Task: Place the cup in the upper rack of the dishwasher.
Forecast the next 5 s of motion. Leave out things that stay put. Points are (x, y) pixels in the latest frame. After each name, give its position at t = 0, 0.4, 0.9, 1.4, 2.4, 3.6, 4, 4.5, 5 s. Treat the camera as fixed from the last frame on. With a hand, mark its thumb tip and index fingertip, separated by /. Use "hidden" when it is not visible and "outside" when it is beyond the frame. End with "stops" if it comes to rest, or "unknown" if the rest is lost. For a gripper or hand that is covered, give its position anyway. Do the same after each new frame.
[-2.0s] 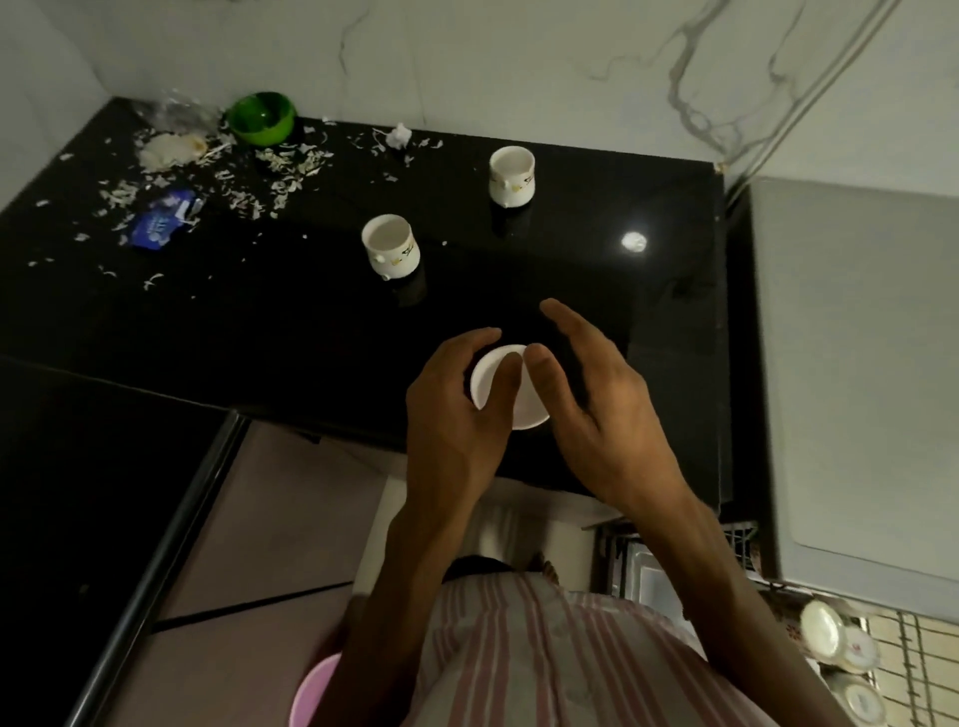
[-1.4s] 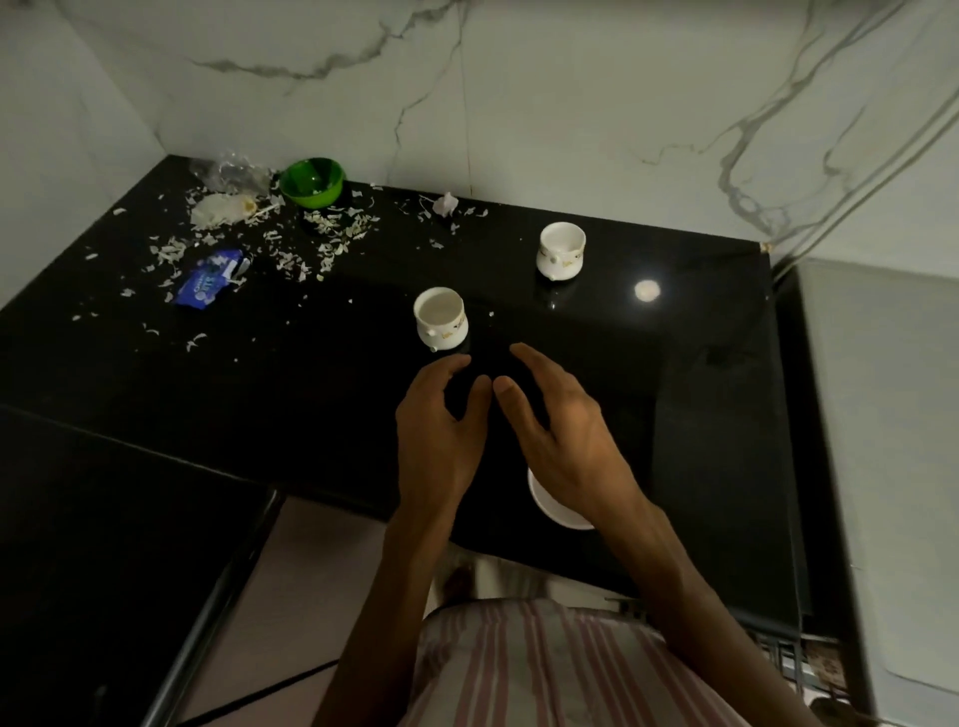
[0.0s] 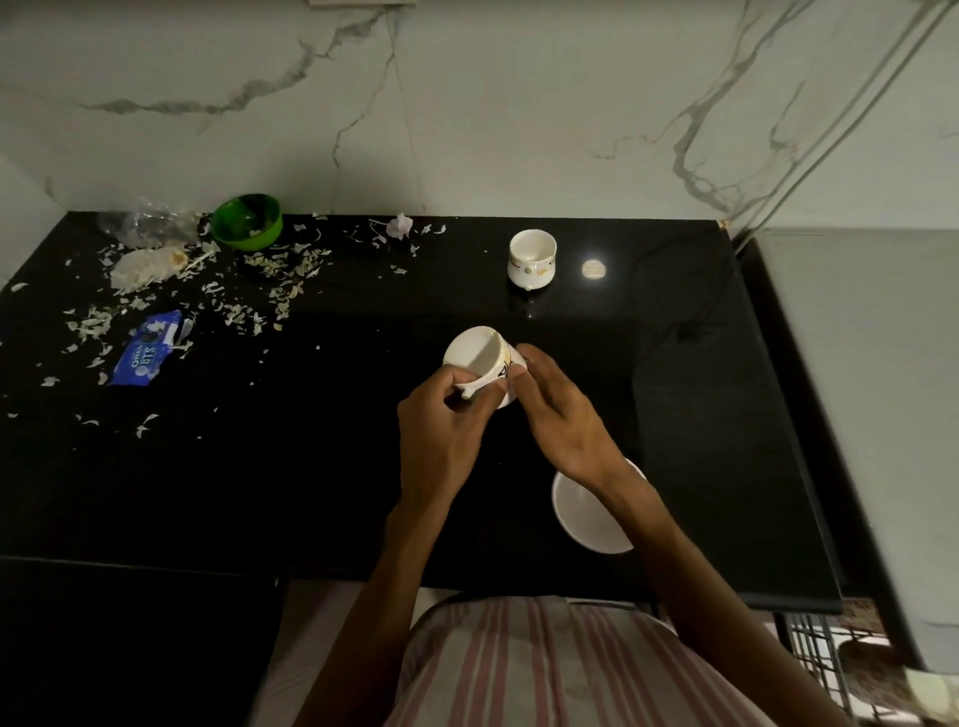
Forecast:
white cup with gold motif: (484, 366) (591, 396) (710, 453) (760, 515) (857, 684) outside outside outside outside
left hand: (499, 385)/(481, 375) (577, 395)/(575, 403) (695, 437)/(687, 433) (724, 493)/(735, 497) (830, 647)/(793, 612) outside outside outside outside
right hand: (515, 366)/(507, 346) (595, 429)/(619, 363) (700, 512)/(739, 409) (744, 568)/(796, 472) outside/(926, 660) outside outside outside outside

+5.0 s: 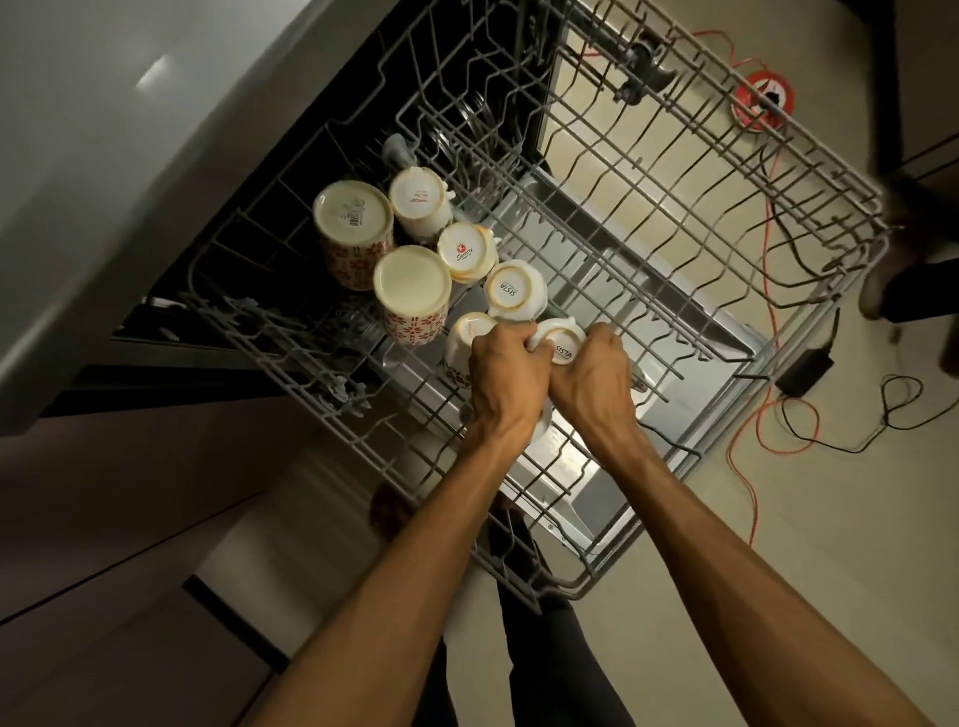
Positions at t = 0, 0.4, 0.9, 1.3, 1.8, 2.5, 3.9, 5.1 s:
left hand: (552, 341)/(548, 347) (551, 348)/(537, 334) (513, 366)/(491, 327) (429, 455)/(378, 370) (106, 693)/(37, 537) unknown
right hand: (541, 347)/(577, 340) (532, 353)/(571, 343) (553, 350)/(563, 314) (437, 411)/(447, 327) outside/(93, 442) unknown

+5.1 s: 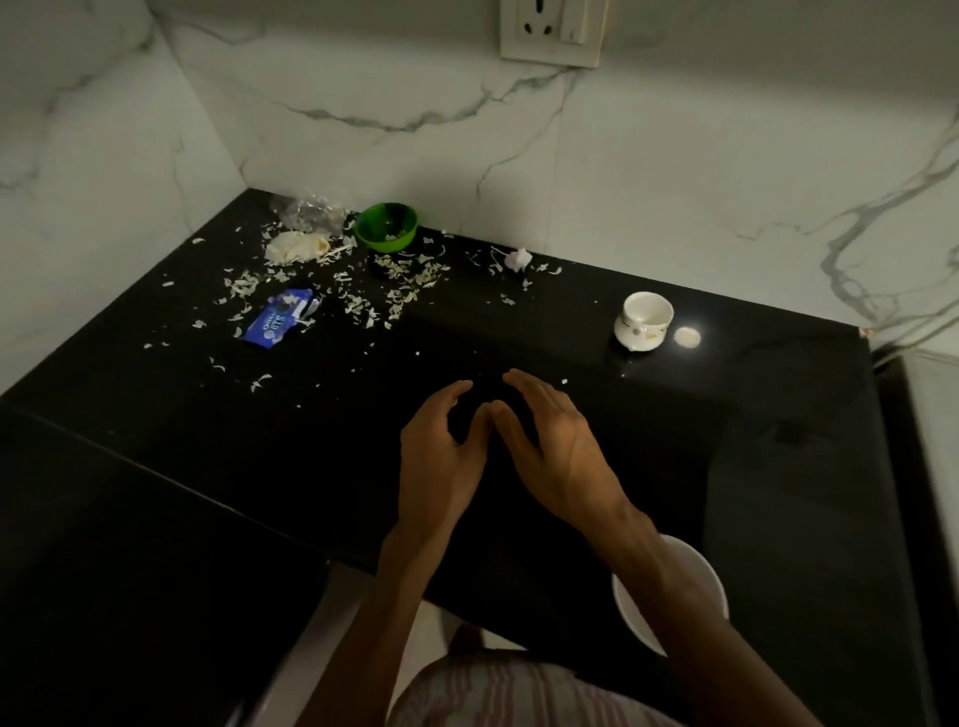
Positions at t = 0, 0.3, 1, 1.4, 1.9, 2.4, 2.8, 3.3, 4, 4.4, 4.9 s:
white cup with gold motif: (643, 322) (643, 322) (643, 322) (643, 322) (643, 322) (643, 322) (641, 321) (640, 319) (642, 392) (687, 466) (706, 547)
green plastic bowl: (387, 228) (387, 228) (384, 222) (416, 234) (440, 263) (534, 348) (584, 456) (574, 469) (562, 469) stops
left hand: (482, 398)/(465, 372) (440, 333)/(430, 321) (399, 248)/(394, 237) (411, 249)/(411, 250) (423, 295)/(422, 285) (503, 384)/(511, 374) (542, 494)/(565, 484) (533, 517)/(560, 500) (606, 501)/(594, 462) (729, 557)/(672, 449) (780, 626)/(706, 503)
right hand: (493, 402)/(501, 368) (443, 332)/(454, 319) (432, 265)/(440, 265) (458, 254)/(464, 261) (453, 240)/(453, 259) (605, 287)/(592, 307) (640, 330)/(659, 314) (634, 341)/(649, 325) (655, 418)/(666, 403) (734, 481)/(717, 483) (798, 584)/(745, 580)

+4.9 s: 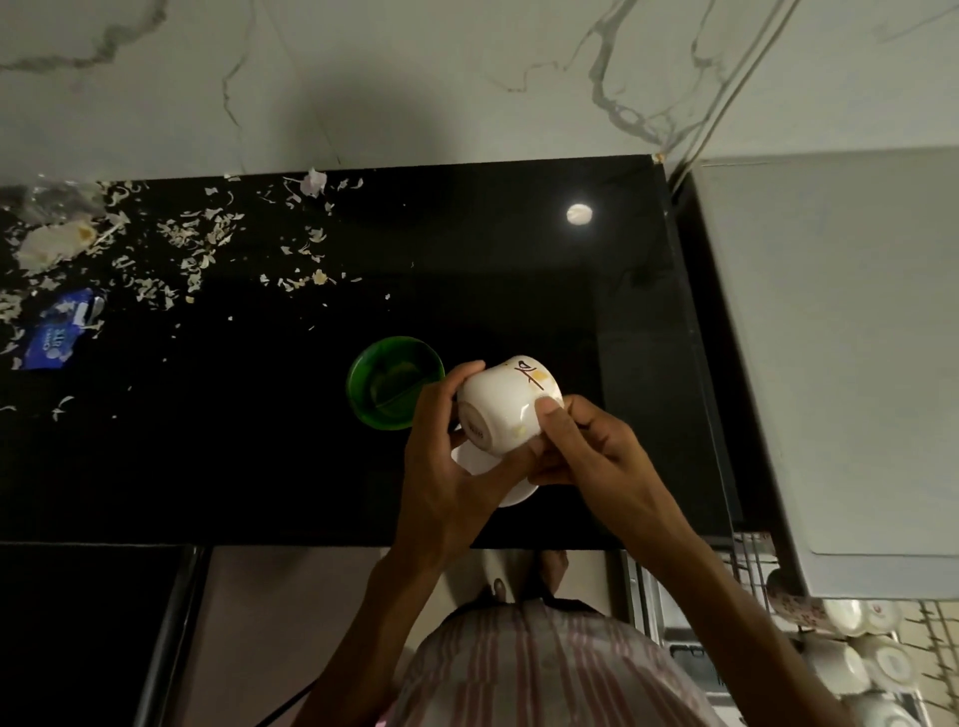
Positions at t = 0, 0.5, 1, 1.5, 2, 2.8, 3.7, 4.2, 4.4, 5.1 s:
white cup with gold motif: (508, 405) (525, 520) (630, 621) outside outside outside (915, 543) (918, 552) stops
left hand: (540, 449)/(478, 367) (540, 592)/(516, 464) (654, 713)/(631, 556) outside outside outside (941, 563)/(899, 518) (929, 581)/(907, 518) (922, 578)/(908, 515) outside/(933, 553)
right hand: (547, 409)/(523, 421) (590, 521)/(524, 547) (715, 650)/outside outside outside outside (924, 583)/(930, 552) (919, 593)/(928, 563) (916, 596)/(936, 564) (942, 604)/(950, 590)

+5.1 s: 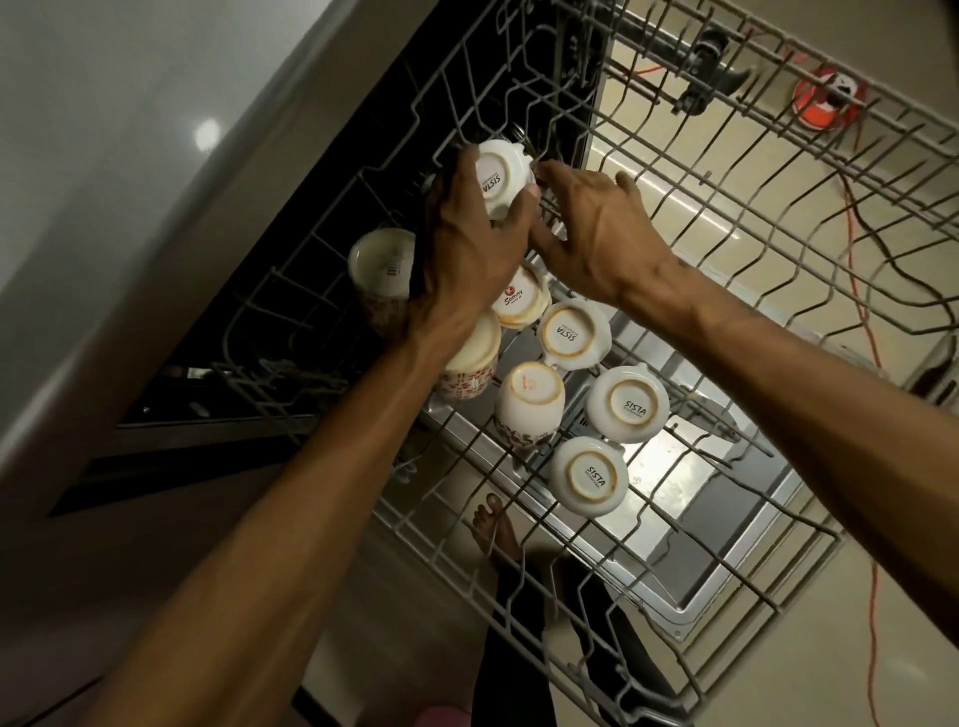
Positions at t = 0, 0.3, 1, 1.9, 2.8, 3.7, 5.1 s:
left hand: (532, 190)/(480, 161) (529, 227)/(486, 202) (412, 446)/(373, 306) unknown
right hand: (528, 215)/(543, 183) (541, 239)/(564, 183) (565, 464)/(579, 272) unknown

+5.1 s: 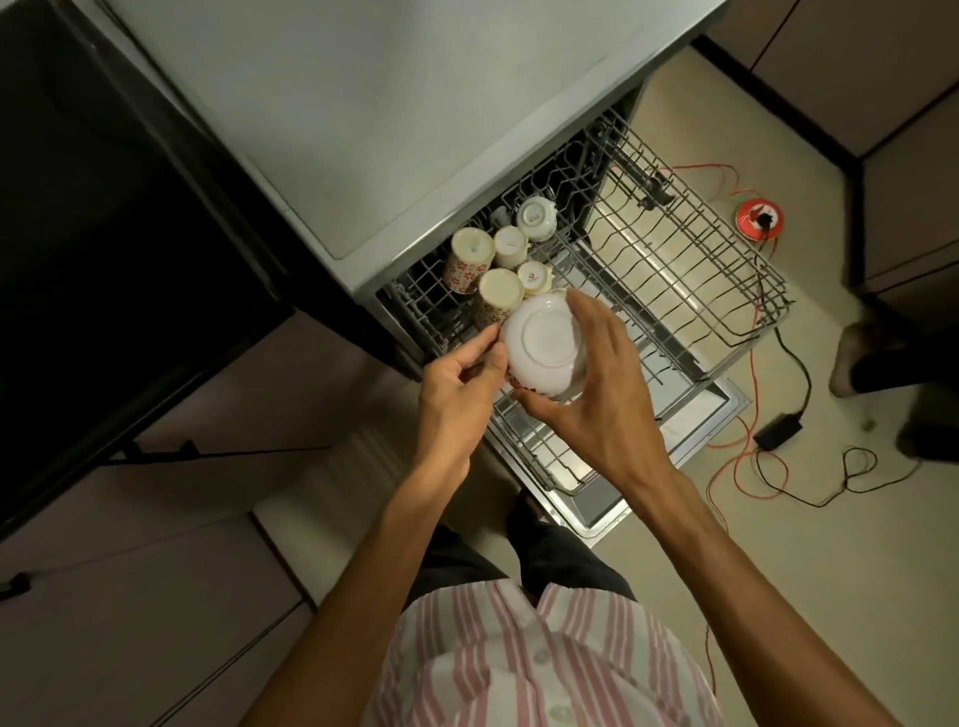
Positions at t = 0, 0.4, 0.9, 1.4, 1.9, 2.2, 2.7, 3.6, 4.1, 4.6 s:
white bowl with floral print: (545, 345) (575, 302) (578, 251) (572, 246) (567, 246) (565, 249) (567, 252) (558, 256) stops
left hand: (508, 347)/(500, 323) (557, 306)/(550, 289) (582, 247)/(561, 248) (578, 245)/(549, 241) (585, 258)/(541, 240) (580, 265)/(541, 256) (572, 266)/(546, 241) (532, 300)/(498, 267) (434, 324)/(389, 286) (237, 370)/(193, 333)
right hand: (520, 393)/(573, 297) (565, 344)/(593, 261) (568, 284)/(592, 221) (565, 278)/(582, 216) (566, 280)/(577, 223) (569, 285)/(570, 228) (564, 279)/(580, 229) (546, 287)/(550, 262) (448, 304)/(454, 266) (218, 351)/(230, 295)

